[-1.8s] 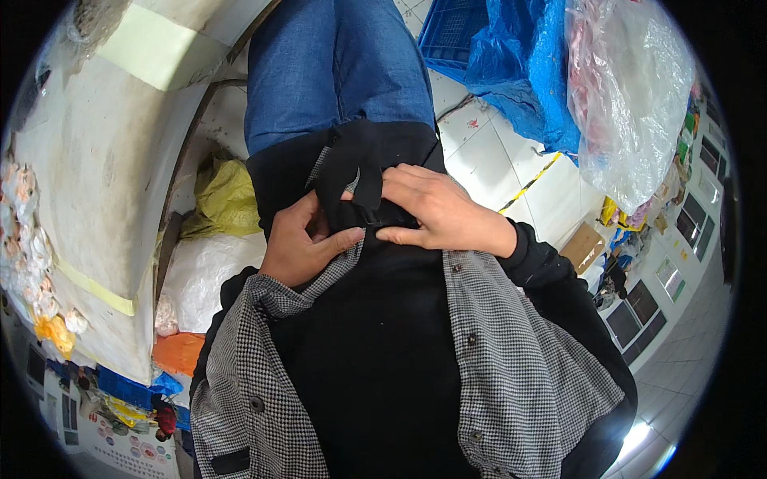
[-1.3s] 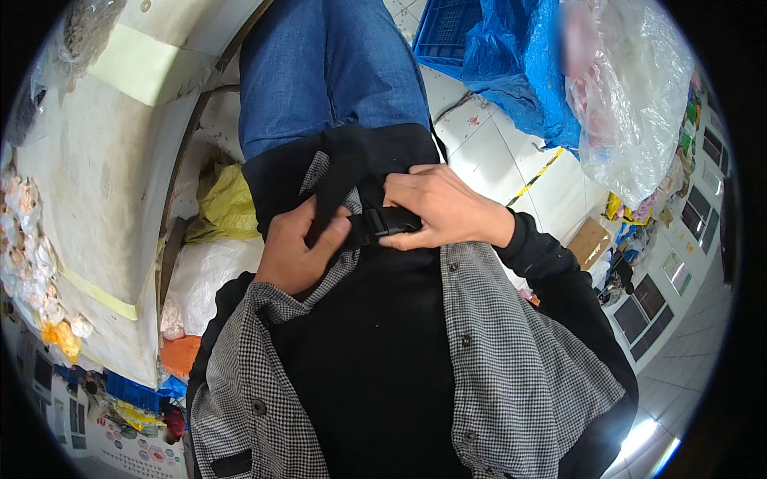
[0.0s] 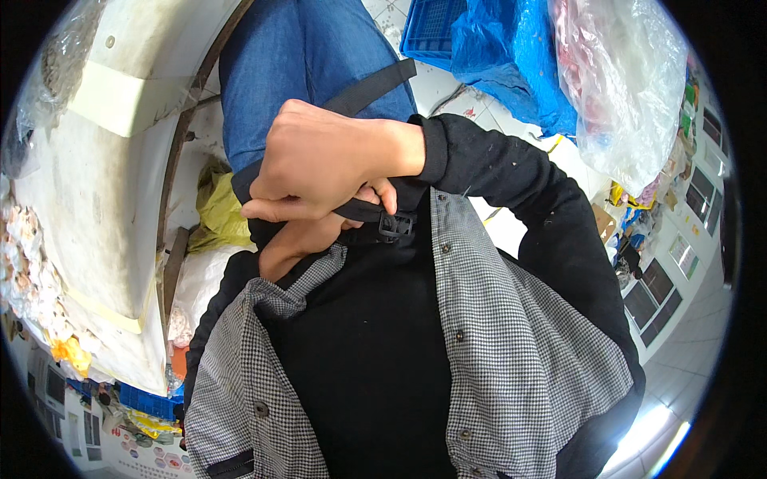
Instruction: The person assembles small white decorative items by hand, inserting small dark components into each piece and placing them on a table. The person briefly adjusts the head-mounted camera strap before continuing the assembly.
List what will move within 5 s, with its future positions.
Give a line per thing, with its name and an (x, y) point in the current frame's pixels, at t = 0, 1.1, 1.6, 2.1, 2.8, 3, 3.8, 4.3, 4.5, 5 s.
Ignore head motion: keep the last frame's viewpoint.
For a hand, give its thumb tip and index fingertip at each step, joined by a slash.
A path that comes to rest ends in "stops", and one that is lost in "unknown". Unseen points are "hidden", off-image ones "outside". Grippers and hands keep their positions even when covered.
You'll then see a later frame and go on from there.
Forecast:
left hand: (356, 169)/(361, 190) (300, 158)/(266, 112) (380, 223)/(364, 193) (384, 231)/(380, 193) (378, 222)/(376, 189) (377, 222)/(371, 192) (379, 227)/(383, 201) (377, 216)/(372, 204) (379, 207)/(361, 203) (371, 214)/(371, 201)
right hand: (256, 222)/(300, 194) (395, 227)/(410, 203) (399, 226)/(389, 189) (403, 225)/(397, 186) (396, 206)/(386, 158) (391, 207)/(385, 166) (394, 191)/(402, 197) (396, 197)/(400, 181) (385, 228)/(391, 183) (391, 229)/(388, 191)

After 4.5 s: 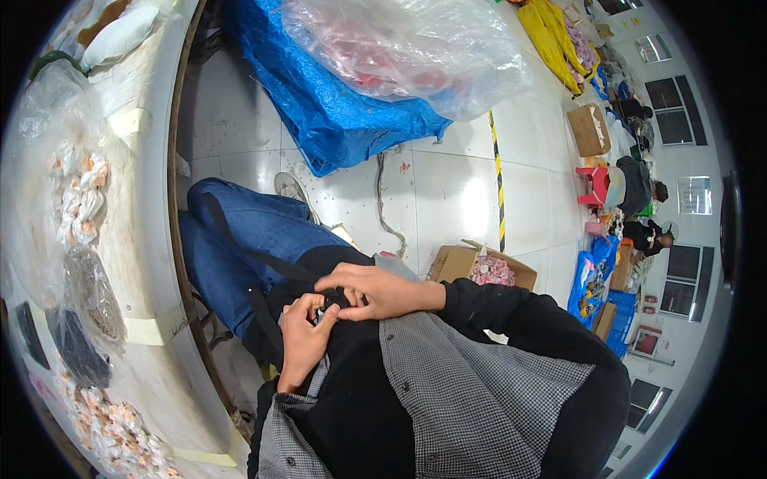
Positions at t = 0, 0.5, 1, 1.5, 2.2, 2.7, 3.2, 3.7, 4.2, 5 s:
left hand: (334, 309)/(321, 315) (331, 316)/(325, 309) (332, 314)/(324, 306) (336, 307)/(317, 302) (335, 310)/(321, 308) (350, 317)/(329, 303) (353, 315)/(332, 295) (355, 315)/(333, 297) (360, 323)/(339, 305) (347, 332)/(330, 317)
right hand: (342, 319)/(320, 291) (349, 317)/(323, 297) (347, 311)/(322, 290) (343, 302)/(323, 286) (341, 305)/(340, 296) (330, 289)/(333, 286) (347, 279)/(360, 280) (348, 305)/(336, 299) (353, 312)/(349, 304) (342, 291)/(337, 286)

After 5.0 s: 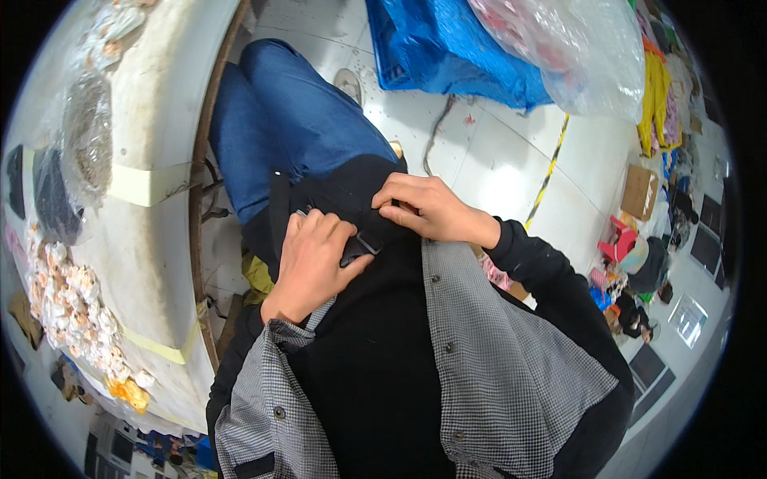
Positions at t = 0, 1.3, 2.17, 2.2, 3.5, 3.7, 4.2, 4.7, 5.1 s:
small white and peach fabric piece: hidden (90, 50) (71, 55) (63, 72) (104, 196) (116, 212) (136, 221) (126, 213) (121, 216)
left hand: (367, 259)/(357, 235) (115, 193)/(110, 184) (106, 193)/(111, 183) (102, 197)/(107, 186) (108, 205)/(105, 184) (125, 206)/(117, 191) (144, 209)/(137, 211) (125, 204)/(129, 218) (122, 204)/(127, 220)
right hand: (383, 212)/(380, 204) (96, 60)/(93, 48) (86, 52)/(79, 43) (81, 69)/(72, 60) (114, 195)/(111, 185) (118, 196)/(120, 189) (132, 199)/(139, 195) (133, 139)/(132, 129) (103, 197)/(111, 193)

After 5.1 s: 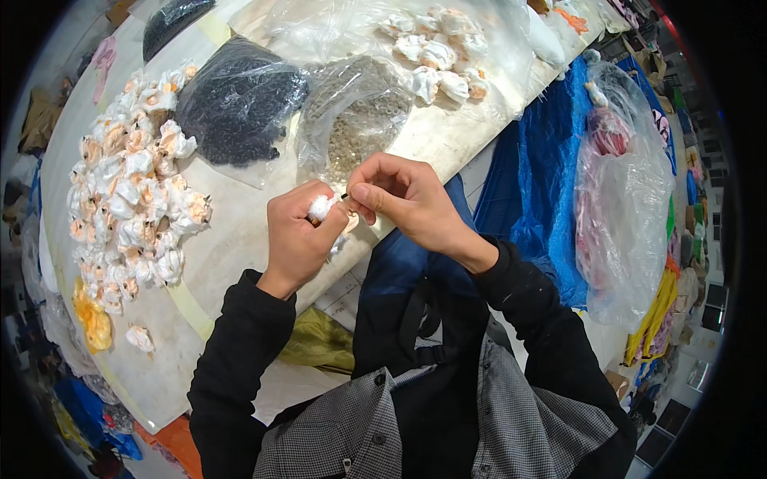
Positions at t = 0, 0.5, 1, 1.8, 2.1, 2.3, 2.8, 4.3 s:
small white and peach fabric piece: (327, 212) (331, 213) (339, 217) (337, 212) (340, 178) (347, 179) (344, 185) (333, 171)
left hand: (339, 205)/(324, 220) (345, 209)/(327, 219) (348, 216)/(338, 219) (348, 213)/(340, 201) (331, 203)/(306, 148) (336, 201)/(309, 147) (346, 206)/(323, 153) (321, 191)/(322, 171)
right hand: (354, 190)/(353, 192) (355, 201)/(359, 194) (357, 212)/(363, 200) (361, 202)/(365, 191) (375, 177)/(381, 171) (368, 180)/(378, 173) (361, 169)/(372, 173) (670, 417)/(656, 419)

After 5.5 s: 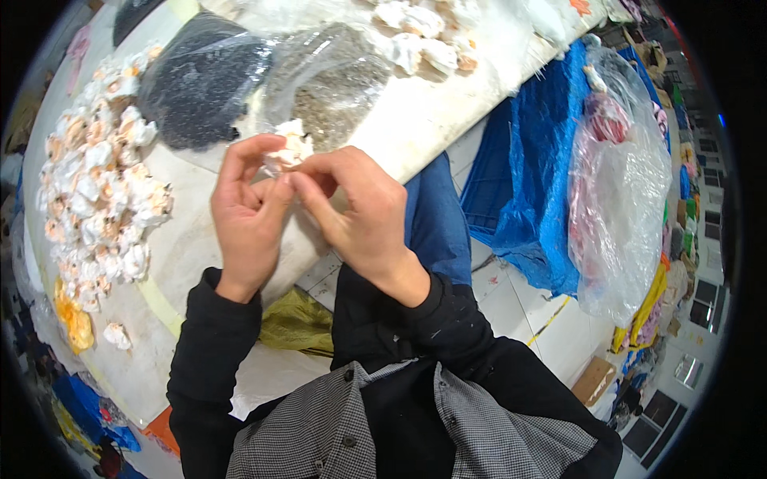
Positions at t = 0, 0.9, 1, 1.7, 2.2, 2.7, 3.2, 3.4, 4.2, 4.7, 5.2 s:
small white and peach fabric piece: (289, 145) (289, 148) (292, 147) (282, 198) (279, 186) (283, 189) (271, 175) (273, 174) (274, 173) (280, 177) (293, 186)
left hand: (287, 174)/(272, 139) (285, 167)/(273, 136) (286, 167)/(273, 134) (305, 191)/(303, 174) (295, 184)/(292, 175) (300, 181)/(298, 171) (285, 168)/(286, 164) (286, 168)/(286, 164) (283, 168)/(285, 162) (291, 173)/(292, 163) (300, 184)/(301, 170)
right hand: (300, 178)/(308, 165) (309, 173)/(315, 163) (313, 171)/(320, 162) (306, 179)/(310, 169) (301, 172)/(305, 162) (306, 172)/(311, 163) (319, 118)/(324, 111) (320, 115)/(324, 109) (304, 155)/(304, 146) (308, 168)/(310, 153) (316, 176)/(322, 170)

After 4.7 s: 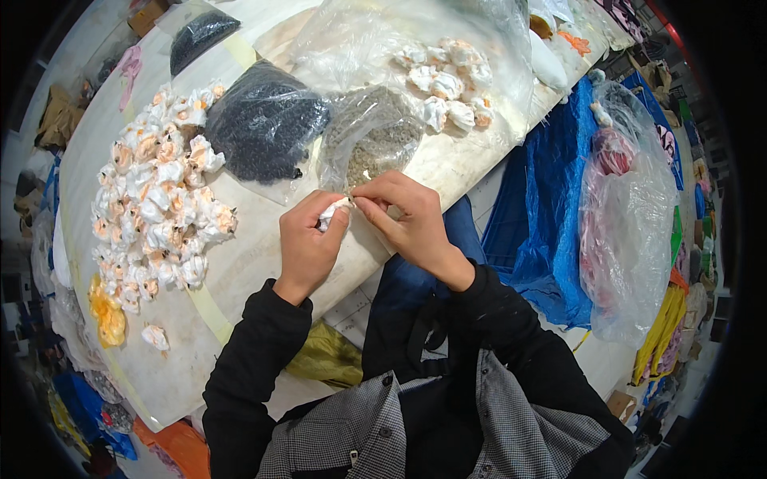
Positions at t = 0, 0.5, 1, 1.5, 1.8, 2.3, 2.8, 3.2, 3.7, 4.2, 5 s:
small white and peach fabric piece: (334, 212) (344, 220) (349, 227) (342, 226) (342, 225) (339, 220) (150, 180) hidden hidden hidden hidden
small white and peach fabric piece: (410, 55) (410, 55) (410, 55) (410, 55) (410, 55) (410, 55) (410, 55) (410, 55) (410, 55) (415, 47) (346, 215)
left hand: (343, 209)/(343, 201) (350, 219)/(351, 208) (352, 226)/(355, 212) (346, 223)/(353, 208) (345, 221)/(351, 207) (333, 220)/(337, 201) (170, 190)/(148, 167) (115, 226)/(103, 175) (260, 160)/(244, 136) (317, 195)/(317, 178) (329, 217)/(341, 195)
right hand: (359, 206)/(360, 194) (364, 213)/(369, 208) (367, 217)/(374, 211) (360, 217)/(368, 209) (361, 216)/(366, 210) (363, 232)/(364, 213) (358, 223)/(362, 221) (358, 221)/(362, 221) (362, 215)/(365, 210) (412, 56)/(421, 55) (356, 239)/(357, 229)

